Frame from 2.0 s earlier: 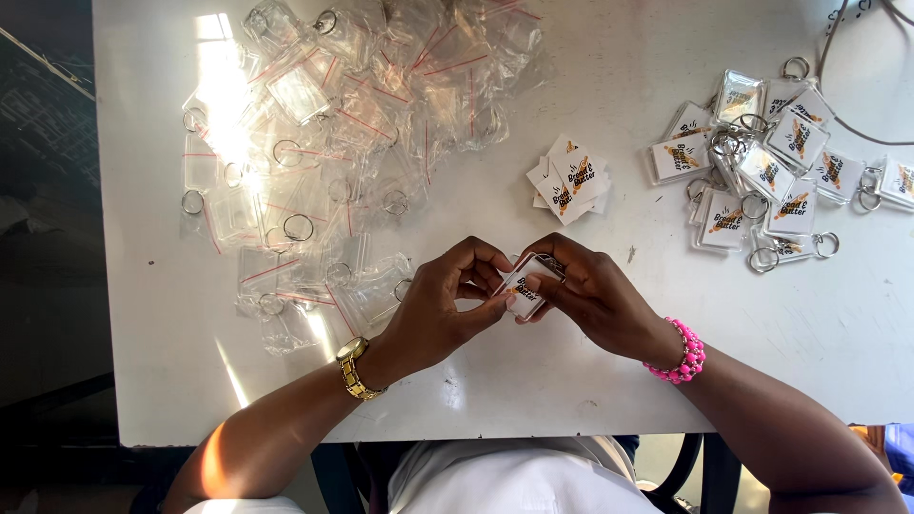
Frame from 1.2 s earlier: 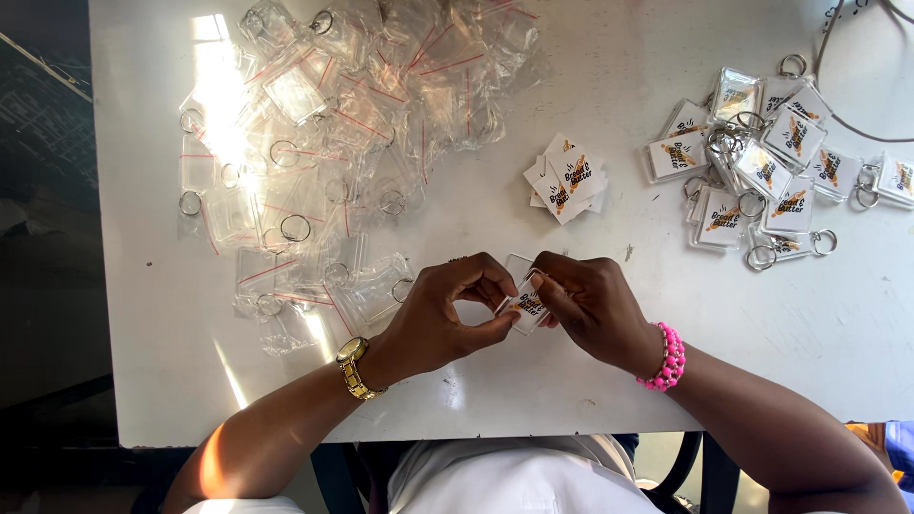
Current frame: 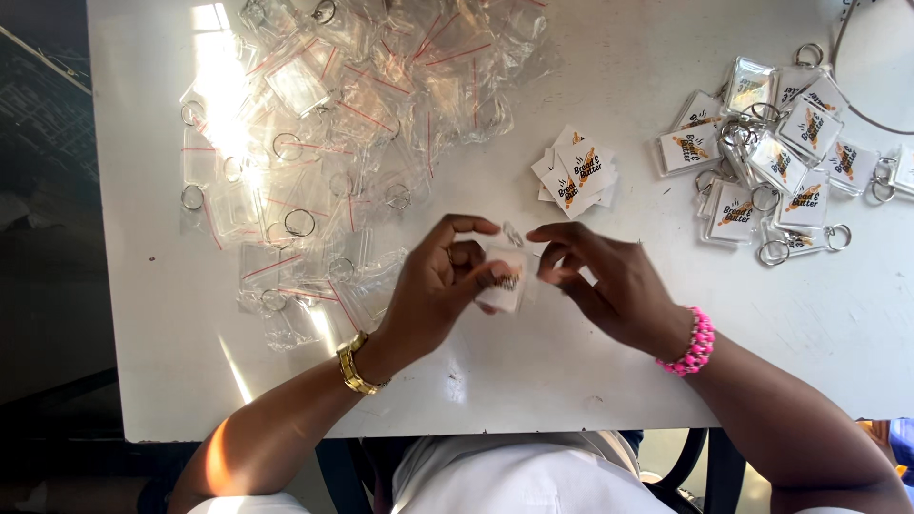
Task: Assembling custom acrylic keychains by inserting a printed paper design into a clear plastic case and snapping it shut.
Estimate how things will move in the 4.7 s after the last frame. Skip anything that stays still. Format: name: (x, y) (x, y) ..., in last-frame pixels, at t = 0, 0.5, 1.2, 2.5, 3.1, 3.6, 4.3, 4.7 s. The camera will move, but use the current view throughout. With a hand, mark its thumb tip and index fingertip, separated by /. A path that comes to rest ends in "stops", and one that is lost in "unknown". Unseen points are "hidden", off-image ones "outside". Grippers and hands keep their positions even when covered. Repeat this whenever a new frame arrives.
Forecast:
clear acrylic keychain with printed insert: (504, 278) (487, 241) (502, 243) (522, 274) (523, 285) (531, 265) (531, 276) (541, 277)
clear plastic keychain cover: hidden (522, 288) (541, 264) hidden hidden hidden hidden hidden
left hand: (502, 266)/(494, 233) (498, 257)/(497, 226) (476, 242)/(501, 233) (505, 275)/(518, 272) (499, 281)/(508, 291) (515, 287)/(511, 286) (507, 292)/(505, 307) (512, 281)/(514, 312)
right hand: (549, 269)/(534, 234) (538, 299)/(534, 274) (545, 275)/(527, 280) (529, 288)/(538, 287) (528, 291)/(532, 302) (533, 282)/(529, 283) (530, 281)/(529, 271) (533, 274)/(542, 274)

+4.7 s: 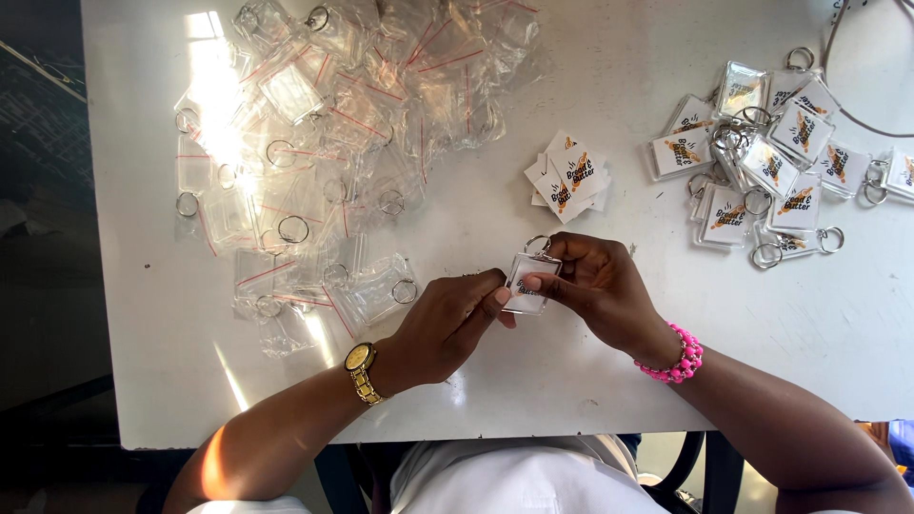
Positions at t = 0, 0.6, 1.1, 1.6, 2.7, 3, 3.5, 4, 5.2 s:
clear acrylic keychain with printed insert: (531, 283) (504, 266) (508, 285) (506, 267) (484, 290) (498, 280) (503, 272) (508, 266) (512, 299)
left hand: (501, 288)/(505, 318) (486, 283)/(473, 307) (521, 312)/(510, 306) (486, 269)/(504, 260) (479, 262)/(487, 269) (473, 250)/(500, 255) (476, 251)/(501, 255) (478, 249)/(498, 253) (506, 310)/(502, 314)
right hand: (524, 280)/(533, 279) (531, 265)/(520, 280) (526, 287)/(519, 292) (517, 298)/(521, 257) (524, 281)/(520, 278) (504, 305)/(500, 300) (507, 295)/(503, 293) (510, 307)/(506, 274) (521, 303)/(530, 312)

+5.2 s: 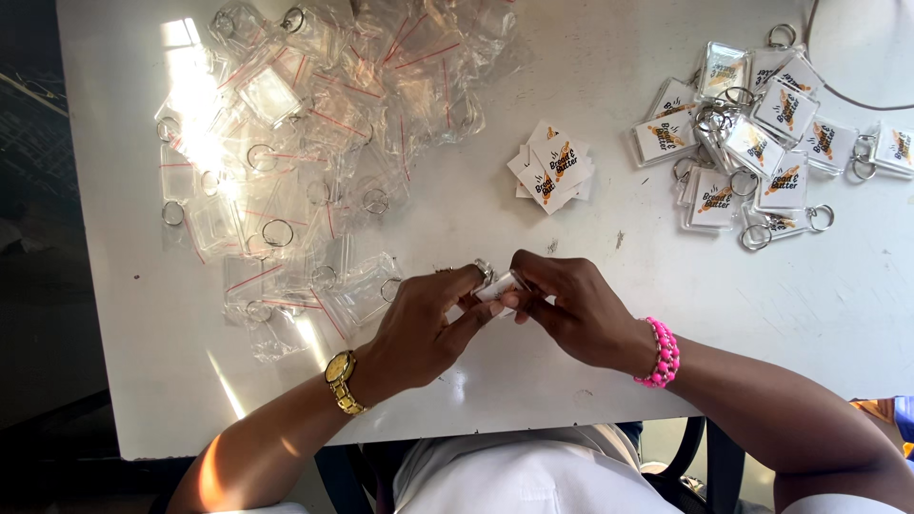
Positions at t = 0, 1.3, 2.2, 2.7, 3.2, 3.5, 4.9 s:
clear acrylic keychain with printed insert: (498, 291) (578, 227) (608, 308) (755, 187) (786, 91) (804, 80) (804, 80)
left hand: (492, 302)/(489, 306) (505, 288)/(504, 286) (545, 315)/(539, 315) (662, 200)/(650, 207) (676, 190)/(674, 123) (683, 189)/(697, 134) (680, 202)/(693, 176)
right hand: (508, 294)/(517, 303) (542, 250)/(549, 226) (578, 327)/(579, 318) (761, 209)/(754, 219) (751, 216)/(755, 230) (754, 220)/(759, 234) (768, 231)/(773, 240)

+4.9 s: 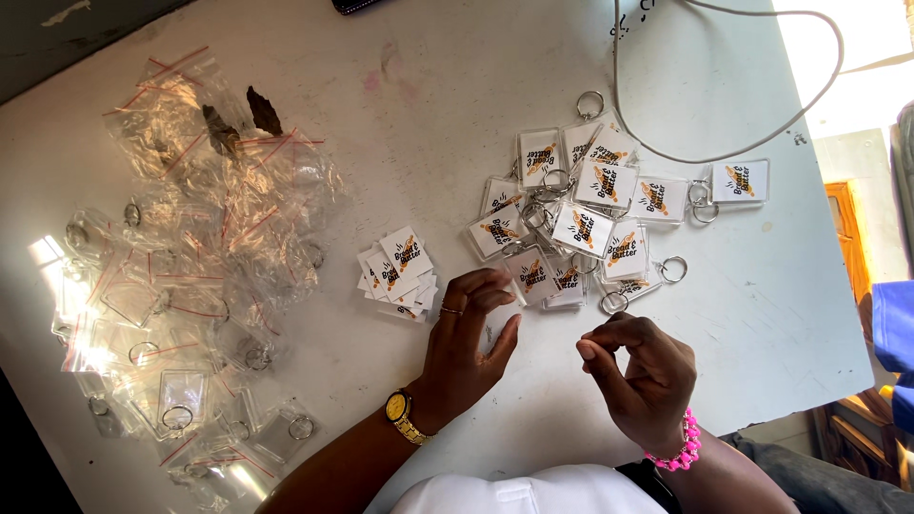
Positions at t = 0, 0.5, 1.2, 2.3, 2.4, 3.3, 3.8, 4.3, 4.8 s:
clear acrylic keychain with printed insert: (531, 276) (516, 288) (526, 291) stops
stack of printed paper inserts: (397, 273) (397, 273) (397, 273) (397, 273) (397, 273) (397, 273) (433, 270) (409, 318) (405, 270)
left hand: (514, 315)/(512, 298) (515, 317)/(509, 305) (512, 319)/(514, 318) (511, 334)/(509, 334) (511, 338)/(508, 337) outside outside (395, 506)/(395, 504) (411, 294)/(369, 259)
right hand: (584, 342)/(594, 347) (587, 341)/(599, 346) (586, 345)/(598, 350) (584, 334)/(596, 337) (581, 334)/(591, 338) (461, 366)/(467, 326) (409, 285)/(402, 264) (396, 349)/(378, 323) (428, 300)/(406, 275)

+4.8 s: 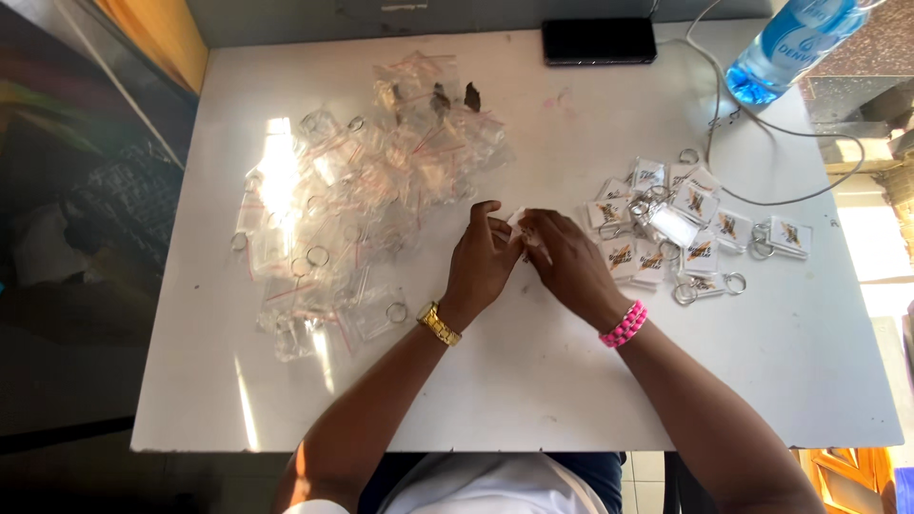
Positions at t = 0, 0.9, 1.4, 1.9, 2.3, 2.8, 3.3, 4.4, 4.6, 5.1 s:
left hand: (522, 237)/(498, 208) (497, 225)/(481, 201) (493, 215)/(498, 212) (505, 214)/(500, 218) (522, 234)/(499, 224) (503, 239)/(500, 234) (506, 217)/(504, 203) (482, 196)/(511, 202) (459, 197)/(493, 187) (503, 217)/(519, 189)
right hand: (529, 250)/(522, 224) (509, 234)/(531, 195) (550, 220)/(546, 220) (542, 225)/(544, 228) (550, 220)/(550, 225) (566, 208)/(545, 211) (546, 221)/(545, 213) (510, 255)/(510, 217) (524, 242)/(523, 217) (541, 224)/(527, 208)

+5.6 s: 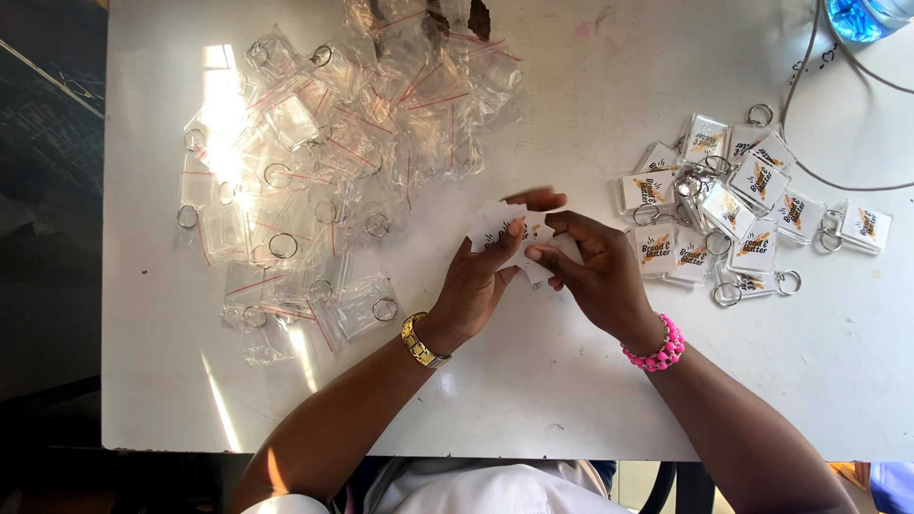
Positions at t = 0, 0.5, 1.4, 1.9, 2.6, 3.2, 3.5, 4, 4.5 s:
stack of printed paper inserts: (513, 236) (487, 219) (514, 226) (511, 227) (509, 224) (513, 235) (505, 225) (503, 237) (497, 253)
left hand: (522, 218)/(544, 182) (504, 214)/(509, 180) (484, 202)/(519, 166) (499, 211)/(513, 172) (481, 203)/(502, 179) (480, 220)/(529, 174) (466, 198)/(510, 166) (514, 222)/(532, 179) (501, 229)/(522, 197)
right hand: (533, 251)/(537, 235) (570, 220)/(582, 200) (534, 239)/(551, 227) (531, 238)/(547, 218) (538, 234)/(555, 221) (531, 249)/(532, 255) (554, 230)/(558, 236) (514, 258)/(530, 219) (519, 272)/(518, 242)

